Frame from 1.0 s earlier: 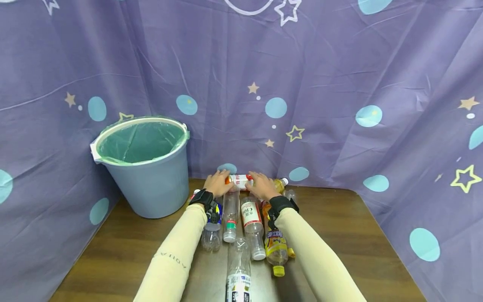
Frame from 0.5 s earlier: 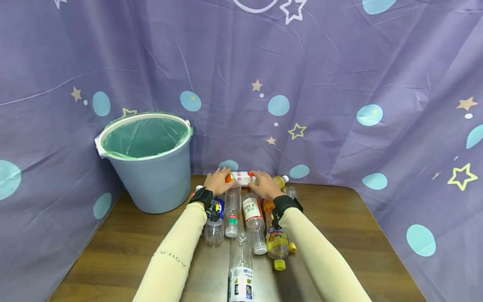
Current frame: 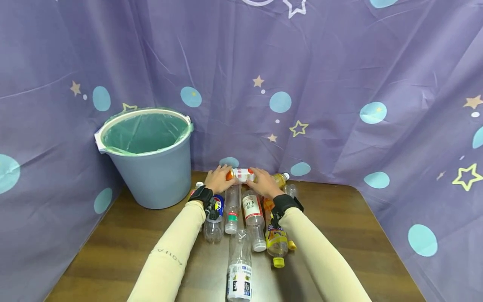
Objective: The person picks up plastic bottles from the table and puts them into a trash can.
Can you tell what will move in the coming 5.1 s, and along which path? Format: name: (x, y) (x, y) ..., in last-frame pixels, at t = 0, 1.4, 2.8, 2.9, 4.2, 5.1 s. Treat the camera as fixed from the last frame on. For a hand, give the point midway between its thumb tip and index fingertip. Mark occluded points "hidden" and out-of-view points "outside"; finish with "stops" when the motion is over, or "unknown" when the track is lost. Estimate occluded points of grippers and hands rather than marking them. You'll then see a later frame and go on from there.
gold and red label tea bottle with white cap: (197, 190) (197, 190) (196, 206) (196, 205) (199, 189) (202, 134)
left hand: (238, 173) (221, 180) (200, 206) (199, 206) (201, 193) (204, 137)
right hand: (252, 174) (273, 179) (298, 197) (299, 198) (301, 198) (307, 202)

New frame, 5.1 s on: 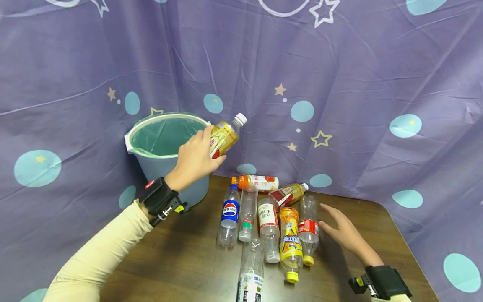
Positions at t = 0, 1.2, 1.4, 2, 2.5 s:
gold and red label tea bottle with white cap: (222, 139) (190, 101) (183, 100) (180, 112) (182, 116)
left hand: (223, 143) (192, 102) (186, 103) (180, 116) (181, 120)
right hand: (326, 215) (332, 223) (333, 224) (334, 228) (335, 230)

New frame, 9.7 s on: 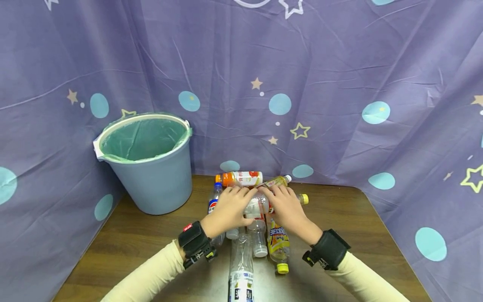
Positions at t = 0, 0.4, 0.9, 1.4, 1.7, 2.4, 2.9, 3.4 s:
clear bottle with red label and yellow cap: (268, 206) (264, 206) (249, 190) (204, 110) (172, 96) (148, 120) (159, 137) (159, 144)
left hand: (261, 206) (256, 208) (236, 194) (194, 125) (161, 107) (129, 124) (138, 132) (142, 134)
right hand: (268, 204) (266, 206) (281, 199) (312, 204) (318, 207) (317, 210) (315, 212) (315, 215)

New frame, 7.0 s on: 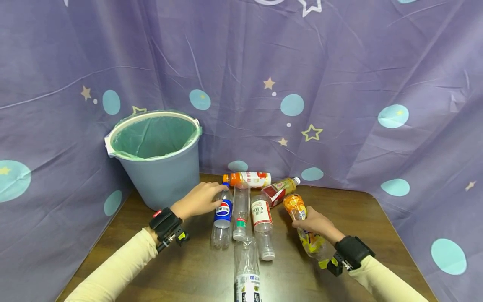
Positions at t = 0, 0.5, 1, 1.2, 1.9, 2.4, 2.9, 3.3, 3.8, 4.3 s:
yellow and orange label iced tea bottle: (306, 230) (327, 192) (313, 178) (307, 178) (285, 183) (274, 187) (268, 189) (261, 184) (238, 153) (195, 117)
left hand: (229, 197) (229, 194) (243, 183) (250, 181) (270, 183) (265, 189) (260, 193) (247, 186) (223, 156) (182, 128)
right hand: (305, 223) (321, 187) (303, 175) (300, 177) (279, 184) (268, 189) (267, 192) (278, 184) (302, 180) (318, 188)

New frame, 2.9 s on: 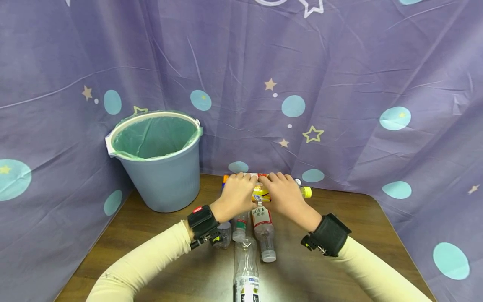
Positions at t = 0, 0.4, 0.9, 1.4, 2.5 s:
yellow and orange label iced tea bottle: (268, 190) (261, 185) (238, 154) (195, 117) (158, 127)
left hand: (260, 194) (248, 187) (223, 157) (183, 128) (145, 133)
right hand: (267, 194) (278, 185) (303, 182) (319, 190) (321, 207)

